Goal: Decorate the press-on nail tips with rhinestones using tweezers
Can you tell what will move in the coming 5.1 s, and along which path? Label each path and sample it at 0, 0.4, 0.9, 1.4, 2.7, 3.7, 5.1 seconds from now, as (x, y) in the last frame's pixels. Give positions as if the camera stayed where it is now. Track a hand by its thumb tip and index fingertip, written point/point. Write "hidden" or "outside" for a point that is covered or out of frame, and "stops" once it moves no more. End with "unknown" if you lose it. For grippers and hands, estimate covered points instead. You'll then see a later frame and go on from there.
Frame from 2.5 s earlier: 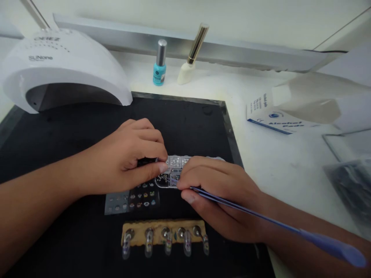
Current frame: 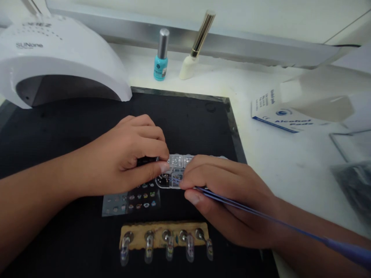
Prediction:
blue-purple tweezers: (275, 221) (275, 220) (274, 219) (281, 208) hidden (335, 247) (361, 243)

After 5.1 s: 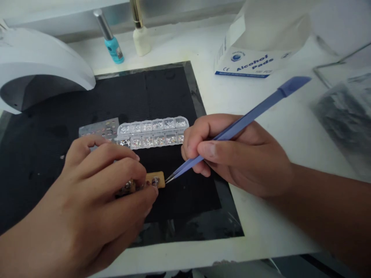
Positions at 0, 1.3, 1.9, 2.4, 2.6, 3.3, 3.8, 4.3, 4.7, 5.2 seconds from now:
left hand: (149, 194)/(155, 198) (146, 201)/(152, 201) (144, 196)/(152, 200) (146, 199)/(155, 202) (145, 200)/(155, 201) (144, 201)/(149, 204) (145, 197)/(153, 203) (144, 198)/(151, 204) (143, 201)/(151, 204) (121, 184)/(129, 188)

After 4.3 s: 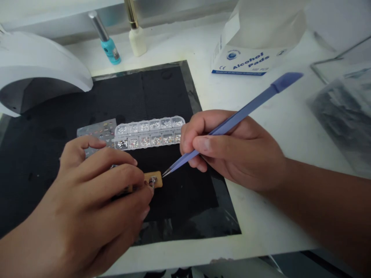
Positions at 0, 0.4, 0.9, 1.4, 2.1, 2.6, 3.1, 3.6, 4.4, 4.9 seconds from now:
blue-purple tweezers: (232, 122) (233, 122) (233, 122) (258, 125) hidden (166, 78) (177, 93) (167, 119) (163, 122) (161, 122)
left hand: (143, 197)/(150, 203) (141, 199)/(150, 203) (119, 183)/(127, 187) (85, 120)/(84, 121) (116, 109)/(120, 114) (99, 98)/(107, 103) (124, 141)/(127, 129) (125, 125)/(124, 131) (126, 122)/(124, 131) (126, 122)/(123, 131)
right hand: (180, 143)/(189, 149) (181, 142)/(190, 150) (182, 143)/(190, 149) (192, 137)/(190, 146) unknown

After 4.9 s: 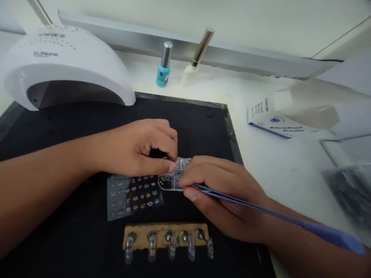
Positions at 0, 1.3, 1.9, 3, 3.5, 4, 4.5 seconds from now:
blue-purple tweezers: (261, 209) (269, 202) (264, 202) (267, 201) (267, 213) (267, 224) (264, 219)
right hand: (185, 187)/(183, 193) (191, 187)/(192, 198) (187, 186)/(189, 196) (192, 185)/(193, 198) (192, 186)/(193, 198) (192, 186)/(189, 198) (188, 185)/(190, 198)

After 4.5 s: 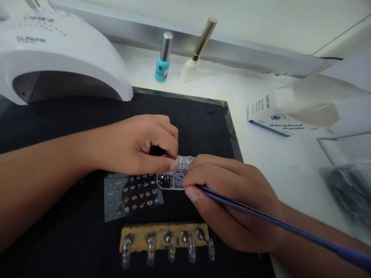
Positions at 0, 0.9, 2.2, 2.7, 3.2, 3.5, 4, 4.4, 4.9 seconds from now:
blue-purple tweezers: (272, 221) (295, 220) (282, 219) (280, 217) (275, 220) (271, 211) (274, 209) (274, 210) (271, 212)
right hand: (190, 184)/(191, 198) (197, 182)/(200, 203) (190, 187)/(192, 199) (187, 186)/(186, 196) (185, 187)/(183, 197) (184, 185)/(183, 195) (187, 183)/(187, 196) (187, 183)/(186, 196) (184, 186)/(183, 195)

